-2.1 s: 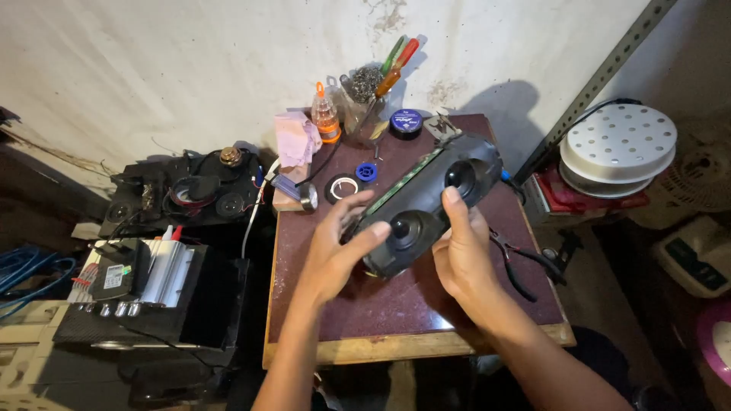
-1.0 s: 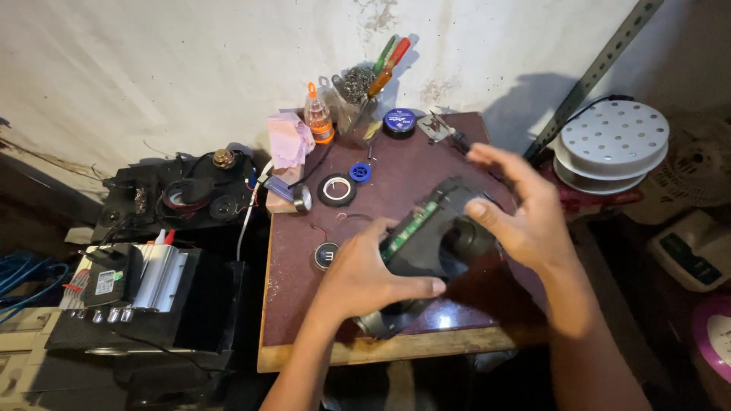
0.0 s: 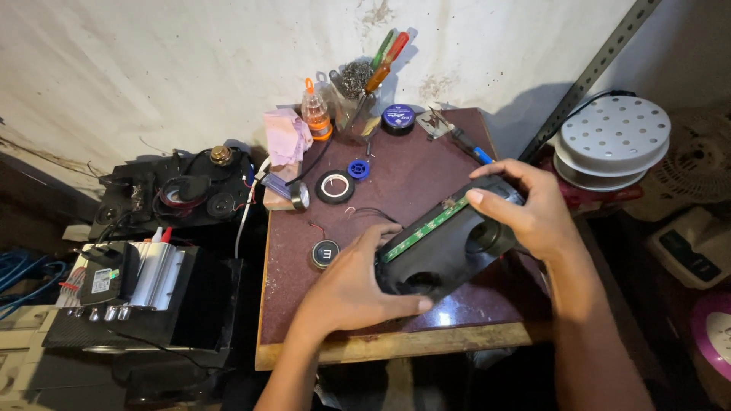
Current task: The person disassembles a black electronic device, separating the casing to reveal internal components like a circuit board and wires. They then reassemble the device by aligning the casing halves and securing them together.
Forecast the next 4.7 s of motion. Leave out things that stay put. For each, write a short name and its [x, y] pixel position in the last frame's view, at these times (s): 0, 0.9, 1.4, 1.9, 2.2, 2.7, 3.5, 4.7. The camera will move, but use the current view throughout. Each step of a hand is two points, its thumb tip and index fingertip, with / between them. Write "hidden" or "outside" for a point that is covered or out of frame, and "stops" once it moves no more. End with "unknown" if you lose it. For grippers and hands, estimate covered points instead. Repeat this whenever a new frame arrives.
black speaker casing half with green circuit board: [427, 223] [423, 208] [418, 212] [419, 217] [419, 211] [435, 197] [488, 210] [495, 196]
black speaker casing half with two drivers: [450, 251] [430, 246] [426, 249] [426, 252] [433, 239] [470, 222] [530, 220] [540, 206]
left hand: [426, 311]/[401, 226] [345, 242]/[332, 205] [344, 244]/[327, 208] [347, 251]/[327, 212] [370, 265]/[333, 207] [467, 285]/[376, 189] [578, 296]/[454, 218] [588, 273]/[461, 201]
right hand: [471, 199]/[474, 178] [500, 207]/[501, 171] [501, 217]/[497, 182] [503, 218]/[498, 182] [507, 194]/[491, 166] [516, 162]/[477, 158] [569, 227]/[501, 211] [556, 237]/[486, 198]

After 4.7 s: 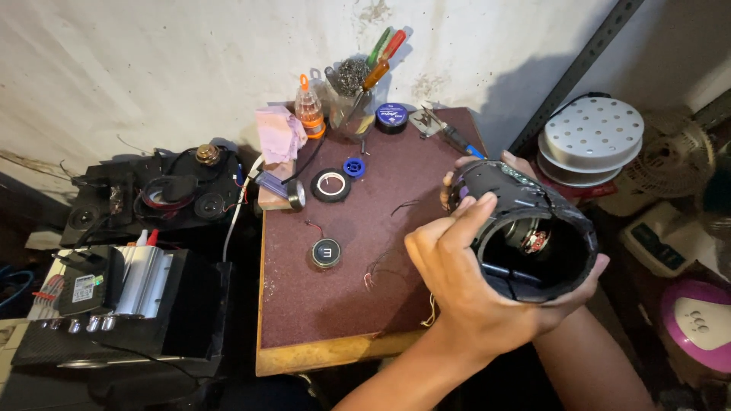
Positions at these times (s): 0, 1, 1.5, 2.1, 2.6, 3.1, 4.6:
black speaker casing half with green circuit board: [505, 196] [487, 214] [486, 213] [487, 217] [490, 219] [490, 220] [496, 221]
black speaker casing half with two drivers: [551, 205] [532, 224] [530, 221] [532, 224] [536, 227] [538, 227] [547, 230]
left hand: [604, 270]/[478, 201] [582, 281]/[465, 231] [580, 285]/[467, 238] [581, 286]/[470, 240] [586, 285]/[473, 242] [588, 288]/[472, 239] [591, 290]/[475, 239]
right hand: [557, 235]/[497, 198] [515, 171]/[469, 176] [506, 157]/[460, 167] [502, 155]/[456, 170] [506, 166]/[462, 184] [507, 168]/[464, 187] [515, 170]/[476, 188]

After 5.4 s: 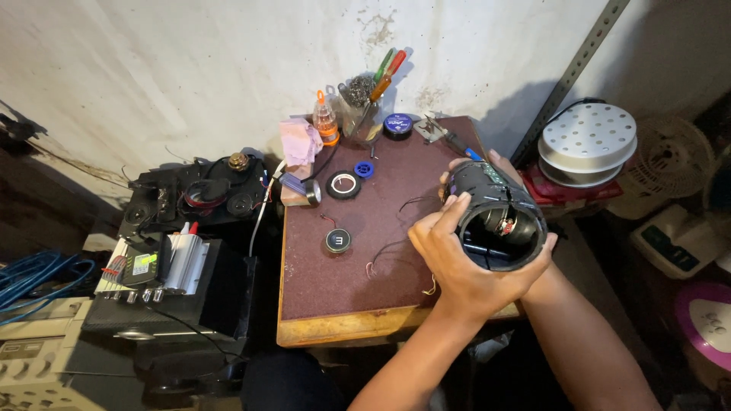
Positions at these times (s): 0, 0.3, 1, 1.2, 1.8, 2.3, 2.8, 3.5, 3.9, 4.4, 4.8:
black speaker casing half with green circuit board: [480, 192] [480, 193] [475, 193] [474, 192] [471, 193] [463, 193] [422, 161] [412, 176] [408, 181] [436, 179] [410, 176]
black speaker casing half with two drivers: [519, 196] [518, 197] [515, 197] [514, 197] [509, 200] [502, 201] [433, 187] [418, 203] [413, 211] [445, 205] [422, 199]
left hand: [553, 239]/[458, 198] [553, 239]/[459, 200] [543, 241]/[453, 200] [541, 239]/[452, 198] [531, 242]/[445, 202] [521, 245]/[435, 203] [406, 200]/[359, 153] [359, 194]/[352, 175] [355, 209]/[347, 184] [426, 239]/[379, 179] [402, 233]/[354, 176]
right hand: [496, 156]/[463, 170] [496, 155]/[460, 173] [487, 155]/[456, 169] [491, 155]/[455, 167] [489, 154]/[453, 165] [486, 159]/[449, 170] [480, 150]/[472, 152] [472, 159]/[466, 163] [472, 171]/[462, 164] [506, 158]/[489, 142] [469, 145]/[451, 132]

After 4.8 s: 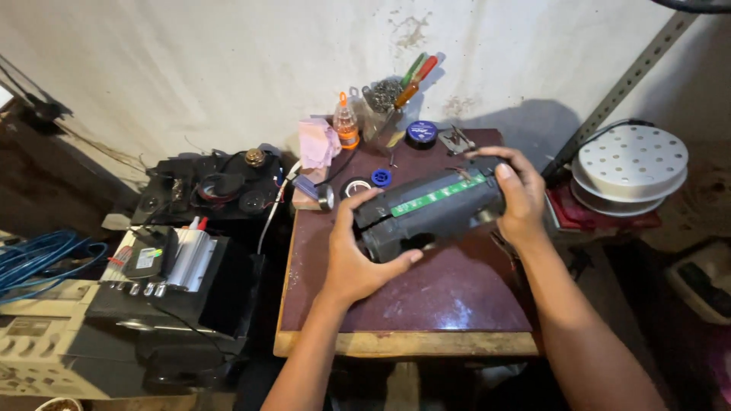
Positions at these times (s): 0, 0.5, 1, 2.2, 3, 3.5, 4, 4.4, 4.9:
black speaker casing half with green circuit board: [429, 194] [417, 206] [427, 225] [424, 223] [416, 218] [419, 218] [416, 220] [416, 223] [406, 230]
black speaker casing half with two drivers: [441, 220] [431, 234] [441, 251] [431, 241] [414, 232] [424, 231] [442, 227] [457, 229] [464, 238]
left hand: [415, 257]/[369, 189] [406, 266]/[362, 206] [422, 281]/[375, 225] [431, 324]/[397, 227] [395, 279]/[398, 227] [387, 285]/[401, 226] [388, 274]/[396, 222] [389, 273]/[393, 229] [377, 262]/[375, 224]
right hand: [498, 166]/[480, 149] [478, 182]/[459, 170] [482, 191]/[462, 184] [477, 189]/[475, 176] [427, 293]/[429, 229] [437, 291]/[435, 228] [449, 285]/[452, 226] [466, 279]/[476, 254] [474, 288]/[493, 276]

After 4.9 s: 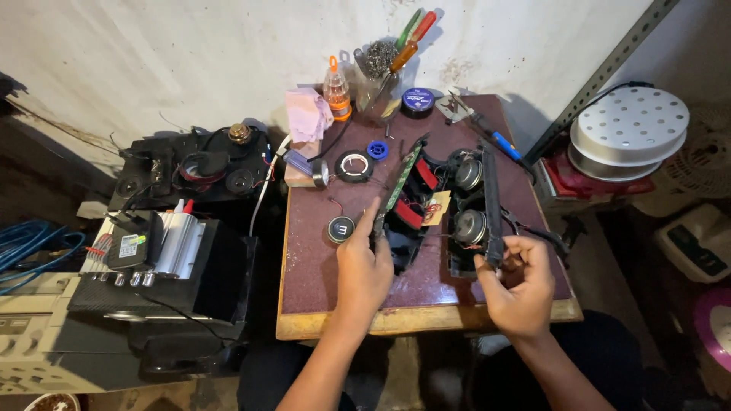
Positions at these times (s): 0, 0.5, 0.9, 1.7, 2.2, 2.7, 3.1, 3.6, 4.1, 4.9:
black speaker casing half with green circuit board: [408, 203] [408, 206] [408, 208] [412, 207] [406, 209] [406, 211] [407, 211] [402, 221] [411, 199] [408, 214]
small black pad with red side: [408, 213] [408, 220] [407, 222] [411, 225] [418, 219] [424, 214] [430, 182] [349, 189] [311, 242] [310, 233]
left hand: [379, 238]/[375, 198] [383, 244]/[368, 198] [384, 247]/[375, 218] [395, 254]/[384, 217] [396, 254]/[386, 218] [393, 252]/[385, 232] [394, 253]/[389, 237] [389, 252]/[384, 243] [392, 246]/[383, 260] [389, 253]/[386, 249]
right hand: [480, 260]/[500, 247] [480, 268]/[497, 267] [485, 275]/[502, 272] [422, 243]/[422, 220] [411, 233]/[408, 216] [417, 230]/[415, 212] [438, 189]/[431, 163] [360, 195]/[347, 176] [313, 232]/[308, 234] [418, 158]/[419, 159]

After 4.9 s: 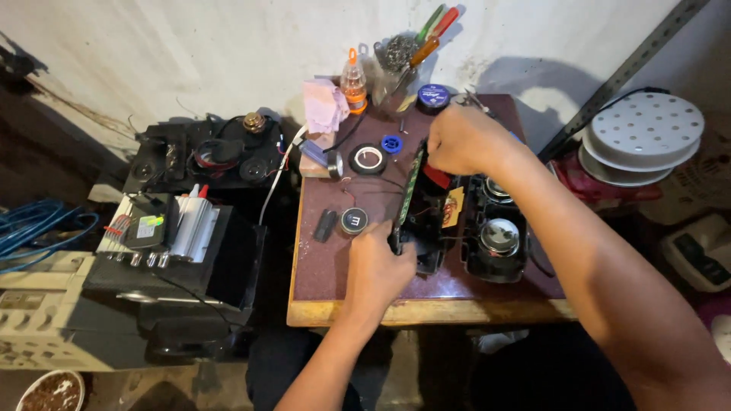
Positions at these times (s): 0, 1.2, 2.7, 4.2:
small black pad with red side: [436, 176] [441, 162] [422, 141] [314, 268]
right hand: [435, 156]/[436, 156] [434, 168]/[431, 162] [423, 162]/[421, 136] [525, 180]/[530, 168]

